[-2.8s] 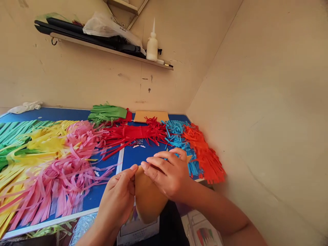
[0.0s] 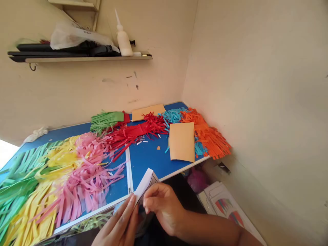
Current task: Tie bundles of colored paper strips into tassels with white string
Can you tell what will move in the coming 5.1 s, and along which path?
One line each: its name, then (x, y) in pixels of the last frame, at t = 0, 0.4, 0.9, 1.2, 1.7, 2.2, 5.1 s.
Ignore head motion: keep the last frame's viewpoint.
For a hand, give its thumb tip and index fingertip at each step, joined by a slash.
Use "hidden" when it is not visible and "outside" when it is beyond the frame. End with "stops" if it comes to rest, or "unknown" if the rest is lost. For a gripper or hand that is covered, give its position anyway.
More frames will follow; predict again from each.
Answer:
left hand: (127, 220)/(140, 204) (134, 219)/(143, 210) (139, 213)/(146, 205) (139, 213)/(146, 205) (140, 211)/(150, 198) (140, 211)/(146, 197) unknown
right hand: (143, 207)/(146, 203) (145, 200)/(148, 198) (146, 202)/(152, 193) (147, 199)/(151, 195) (147, 195)/(152, 195) (145, 195)/(152, 193) (190, 141)/(195, 140)

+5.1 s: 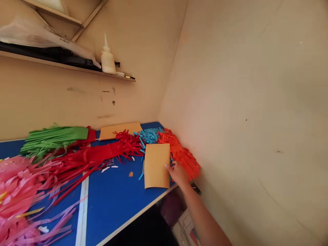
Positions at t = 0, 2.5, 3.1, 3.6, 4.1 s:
tan paper envelope: (157, 166) (117, 138) stops
orange fringed paper tassel: hidden (150, 143) (124, 218) (118, 211) (115, 210)
right hand: (167, 165)/(172, 163) (142, 161)/(141, 162) outside (114, 194)/(120, 195) (129, 194)/(129, 188)

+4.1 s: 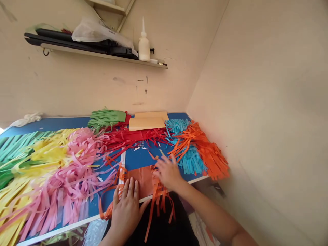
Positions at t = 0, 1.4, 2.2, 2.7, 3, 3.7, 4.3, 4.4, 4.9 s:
orange fringed paper tassel: (142, 182) (141, 180) (139, 181) (137, 183) (132, 184) (138, 180) stops
left hand: (146, 198)/(136, 183) (131, 182)/(130, 186) (128, 178)/(128, 180) (125, 193)/(127, 199) (115, 183)/(107, 193) (131, 185)/(133, 185) (132, 178)/(127, 186) (132, 178)/(126, 186) (135, 181)/(137, 180)
right hand: (153, 173)/(153, 168) (147, 175)/(149, 177) (144, 172)/(149, 173) (148, 185)/(144, 179) (148, 190)/(145, 183) (148, 181)/(146, 180) (149, 173)/(152, 175) (149, 173)/(152, 175) (146, 179)/(145, 177)

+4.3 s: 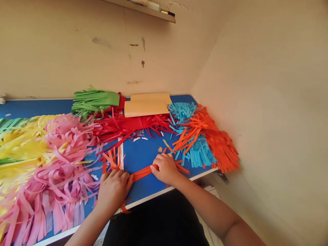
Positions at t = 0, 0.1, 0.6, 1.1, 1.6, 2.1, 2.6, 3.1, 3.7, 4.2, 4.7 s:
orange fringed paper tassel: (142, 173) (142, 173) (142, 174) (143, 169) (142, 174) (145, 174) (146, 173) (143, 171) (148, 172) (150, 172) (150, 191)
left hand: (133, 174)/(128, 182) (133, 174)/(127, 182) (137, 179)/(139, 176) (138, 176)/(136, 175) (131, 182)/(134, 179) (132, 181)/(130, 182) (131, 180)/(141, 177) (140, 172)/(141, 173) (136, 179)/(135, 179) (140, 175)/(147, 173) (144, 187)/(149, 186)
right hand: (152, 166)/(155, 168) (152, 166)/(156, 168) (150, 174)/(148, 171) (153, 162)/(152, 164) (151, 170)/(150, 171) (157, 166)/(160, 167) (155, 171)/(154, 171) (146, 173)/(147, 172) (160, 169)/(162, 169) (157, 168)/(157, 170) (153, 186)/(155, 185)

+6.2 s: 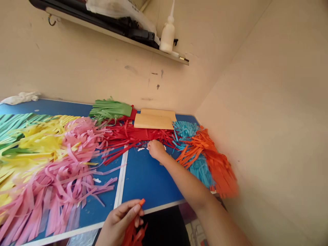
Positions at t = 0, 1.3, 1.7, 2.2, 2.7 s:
orange fringed paper tassel: hidden outside outside (155, 210) (158, 211)
right hand: (150, 150)/(148, 153) (151, 224)/(150, 231) (148, 220)/(148, 228) (156, 173)/(163, 171) (159, 172)/(164, 172)

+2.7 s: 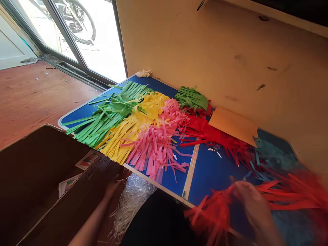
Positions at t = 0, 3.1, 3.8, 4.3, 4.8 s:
orange fringed paper tassel: (214, 213) (241, 217) (202, 201) outside outside
left hand: (125, 173)/(124, 174) (240, 205)/(223, 197) (219, 180)/(216, 183) (257, 227)/(236, 208) outside/(254, 235)
right hand: (234, 181)/(234, 183) outside outside/(281, 237) outside/(265, 235) outside

